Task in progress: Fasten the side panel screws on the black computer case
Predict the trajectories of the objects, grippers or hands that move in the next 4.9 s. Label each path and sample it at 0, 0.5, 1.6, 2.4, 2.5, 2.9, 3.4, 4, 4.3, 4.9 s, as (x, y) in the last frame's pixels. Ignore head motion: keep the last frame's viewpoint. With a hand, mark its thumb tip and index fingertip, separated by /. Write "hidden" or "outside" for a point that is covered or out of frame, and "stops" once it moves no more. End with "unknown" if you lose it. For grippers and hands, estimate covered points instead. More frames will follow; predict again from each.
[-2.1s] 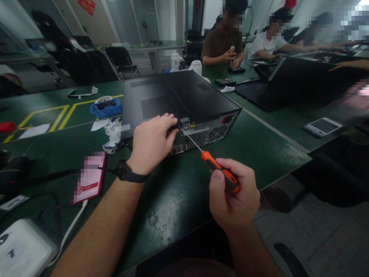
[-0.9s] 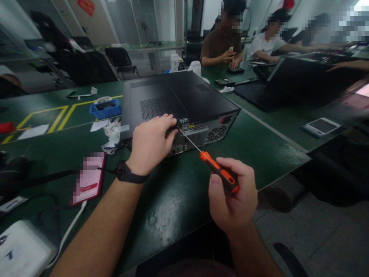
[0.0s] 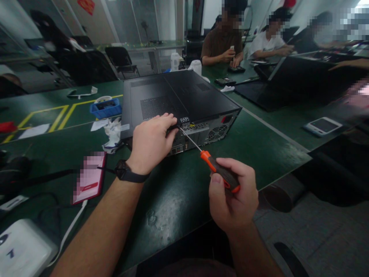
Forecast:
right hand: (215, 176)/(218, 161) (214, 174)/(218, 162) (214, 172)/(218, 160) (213, 173)/(219, 159) (213, 174)/(217, 160) (215, 171)/(218, 159) stops

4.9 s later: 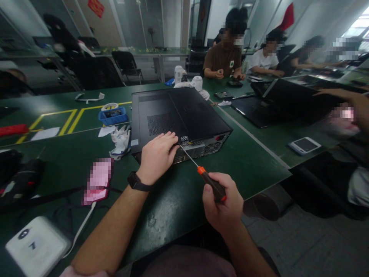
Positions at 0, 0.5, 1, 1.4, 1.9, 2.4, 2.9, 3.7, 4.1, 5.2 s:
orange and black screwdriver: (204, 174) (204, 173) (205, 173) (208, 167) (207, 172) (202, 176) stops
right hand: (208, 185)/(210, 177) (208, 185)/(209, 177) (210, 180)/(210, 174) (212, 171)/(214, 167) (211, 175)/(214, 172) (206, 184)/(207, 178) (205, 185)/(206, 179) (204, 187)/(208, 178) (204, 187)/(208, 178) (207, 184)/(211, 177)

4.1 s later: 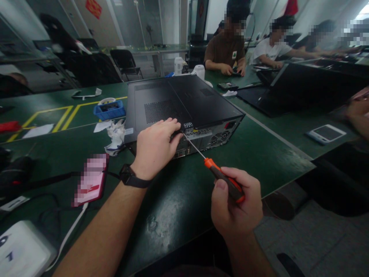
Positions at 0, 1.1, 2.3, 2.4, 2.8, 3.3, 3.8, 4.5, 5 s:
orange and black screwdriver: (213, 168) (214, 167) (228, 161) (228, 158) (224, 155) (220, 156) (218, 157) (208, 172) (208, 170)
right hand: (217, 181)/(223, 170) (221, 178)/(224, 168) (226, 179)/(238, 171) (221, 177)/(231, 168) (216, 173)/(221, 162) (214, 174)/(217, 164) (212, 175)/(216, 165) (213, 189)/(217, 181) (213, 186)/(217, 177)

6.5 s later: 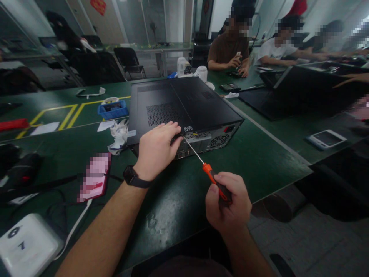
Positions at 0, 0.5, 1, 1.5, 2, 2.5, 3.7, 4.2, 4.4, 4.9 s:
right hand: (212, 187)/(214, 178) (216, 184)/(217, 172) (215, 186)/(215, 173) (216, 186)/(218, 174) stops

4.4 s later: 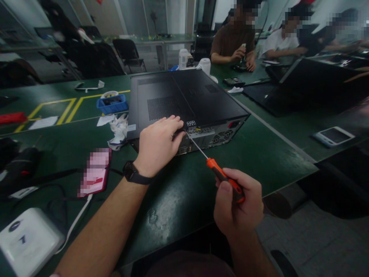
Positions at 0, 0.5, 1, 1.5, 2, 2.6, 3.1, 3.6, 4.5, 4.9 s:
right hand: (220, 183)/(226, 170) (220, 182)/(225, 170) (224, 179)/(227, 167) (223, 180)/(227, 166) (228, 178)/(224, 177) (224, 181)/(223, 177) (227, 178)/(223, 180) (223, 180)/(225, 177) (229, 179)/(226, 185) (229, 180)/(223, 168)

